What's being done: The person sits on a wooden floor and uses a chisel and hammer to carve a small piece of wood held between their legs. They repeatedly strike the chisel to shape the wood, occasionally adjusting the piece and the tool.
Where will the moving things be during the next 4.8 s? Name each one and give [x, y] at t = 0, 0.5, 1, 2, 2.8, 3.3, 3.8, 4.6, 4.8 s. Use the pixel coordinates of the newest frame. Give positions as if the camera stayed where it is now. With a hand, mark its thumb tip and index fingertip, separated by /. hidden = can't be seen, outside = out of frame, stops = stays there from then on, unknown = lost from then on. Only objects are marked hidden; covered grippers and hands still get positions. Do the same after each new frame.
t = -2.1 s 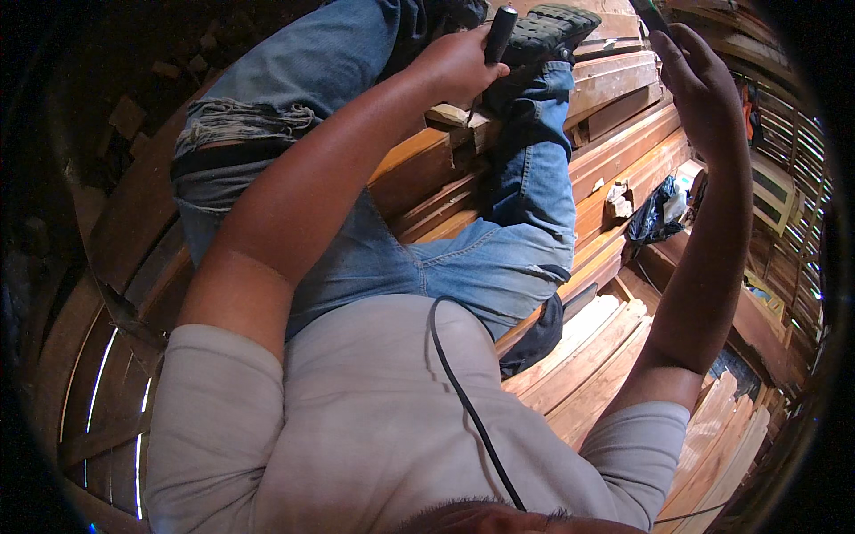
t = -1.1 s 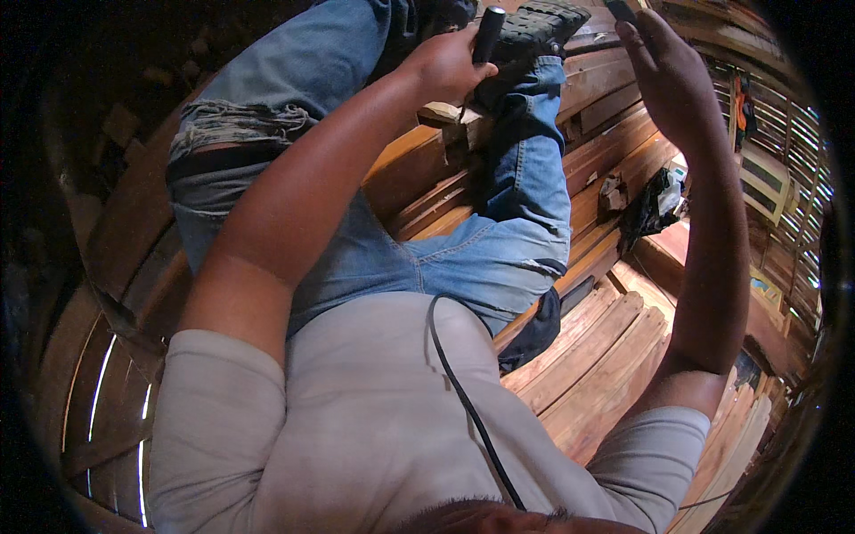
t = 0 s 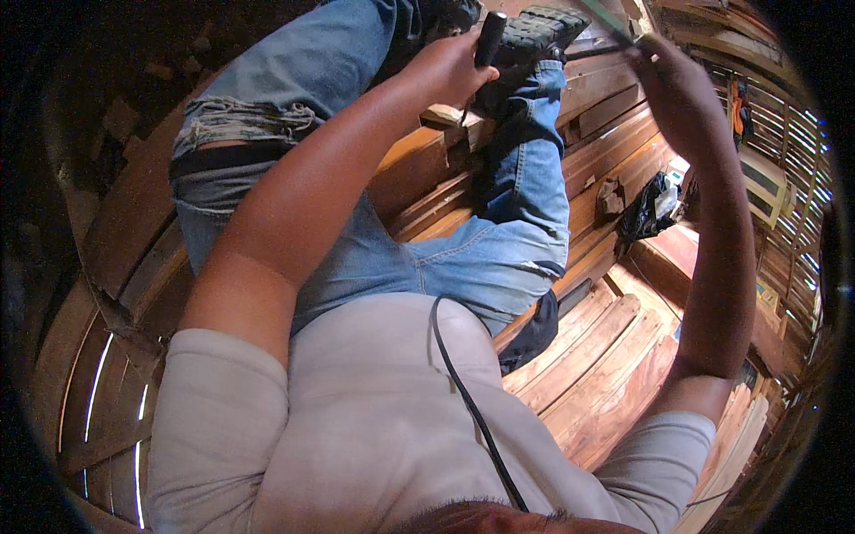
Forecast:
blue-handled chisel: [485, 52] [486, 52] [487, 51] [487, 50] [482, 51] [492, 86] [460, 32] [445, 93] [472, 79]
green-handled claw hammer: [604, 19] [616, 27] [629, 14] [606, 18] [614, 13] [607, 18] [589, 152] [580, 153] [580, 153]
left hand: [498, 75]/[488, 45] [496, 74]/[486, 43] [494, 72]/[485, 41] [495, 75]/[483, 43] [497, 78]/[472, 38] [490, 104]/[485, 78] [480, 41]/[468, 40] [441, 114]/[440, 92] [481, 116]/[459, 97]
right hand: [629, 53]/[636, 50] [623, 61]/[632, 59] [627, 47]/[634, 54] [616, 45]/[624, 38] [614, 47]/[623, 45] [619, 44]/[622, 44] [585, 175]/[573, 183] [565, 174]/[553, 179] [565, 174]/[552, 179]

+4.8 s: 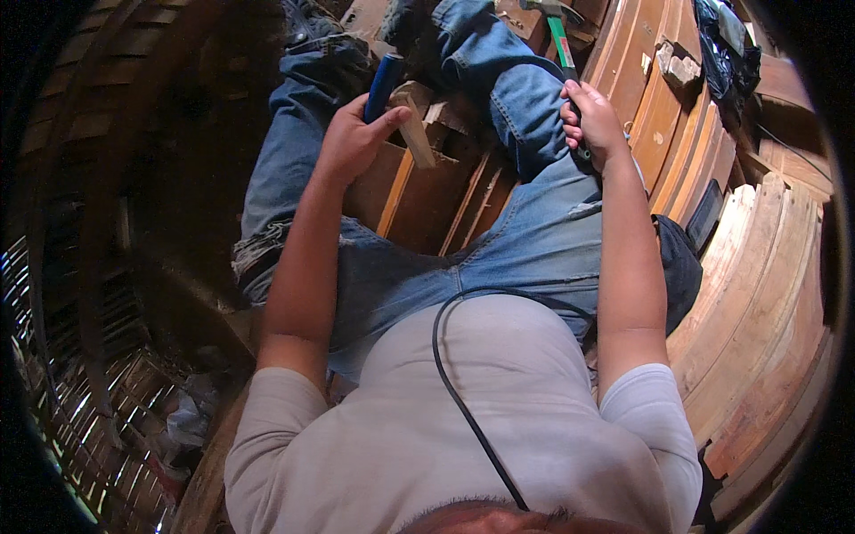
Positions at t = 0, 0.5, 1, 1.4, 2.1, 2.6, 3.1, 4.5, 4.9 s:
blue-handled chisel: [378, 96] [399, 181] [447, 259] [455, 313] [440, 328] [424, 368] [323, 354] [362, 100] [388, 105]
green-handled claw hammer: [561, 47] [513, 99] [522, 149] [539, 197] [565, 233] [576, 303] [459, 237] [485, 23] [488, 33]
small pale wooden peg: [413, 131] [434, 191] [463, 255] [471, 303] [465, 312] [460, 349] [393, 330] [405, 113] [384, 130]
left hand: [410, 114]/[392, 113] [454, 213]/[427, 183] [477, 278]/[458, 250] [479, 320]/[463, 305] [482, 336]/[463, 313] [473, 367]/[457, 346] [371, 356]/[347, 313] [414, 118]/[397, 99] [422, 152]/[400, 113]
right hand: [567, 81]/[563, 96] [493, 170]/[501, 157] [493, 264]/[503, 227] [498, 316]/[513, 275] [505, 337]/[528, 301] [503, 384]/[521, 352] [462, 345]/[475, 320] [498, 40]/[511, 31] [372, 108]/[389, 77]

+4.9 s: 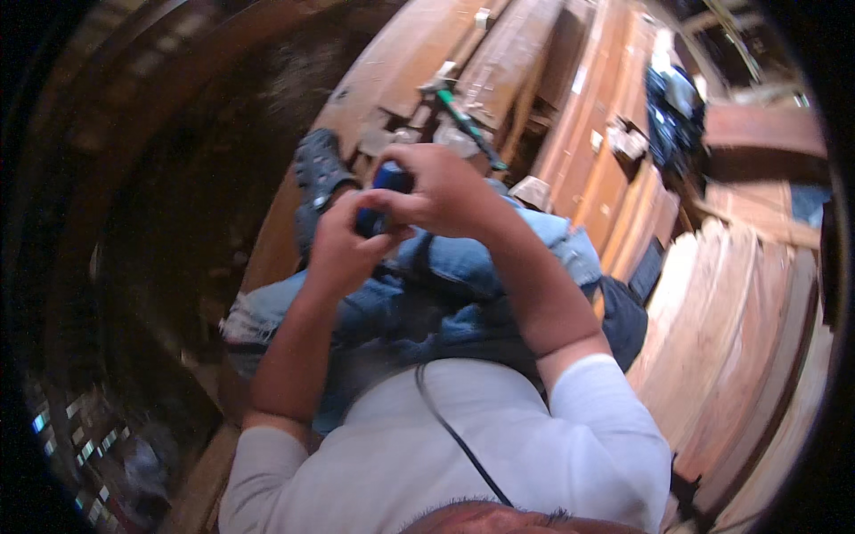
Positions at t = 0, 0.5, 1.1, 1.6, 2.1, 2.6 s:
blue-handled chisel: [378, 194] [471, 61] [399, 116] [401, 128] [381, 122] [362, 116]
small pale wooden peg: [371, 211] [354, 225] [346, 172] [369, 180] [352, 180] [349, 188]
left hand: [402, 234]/[385, 199] [352, 216]/[344, 184] [317, 172]/[333, 163] [364, 184]/[345, 148] [347, 192]/[354, 170] [324, 187]/[342, 180]
right hand: [369, 199]/[381, 170] [535, 67]/[504, 75] [382, 147]/[388, 155] [373, 162]/[381, 154] [356, 155]/[369, 152] [372, 158]/[371, 151]

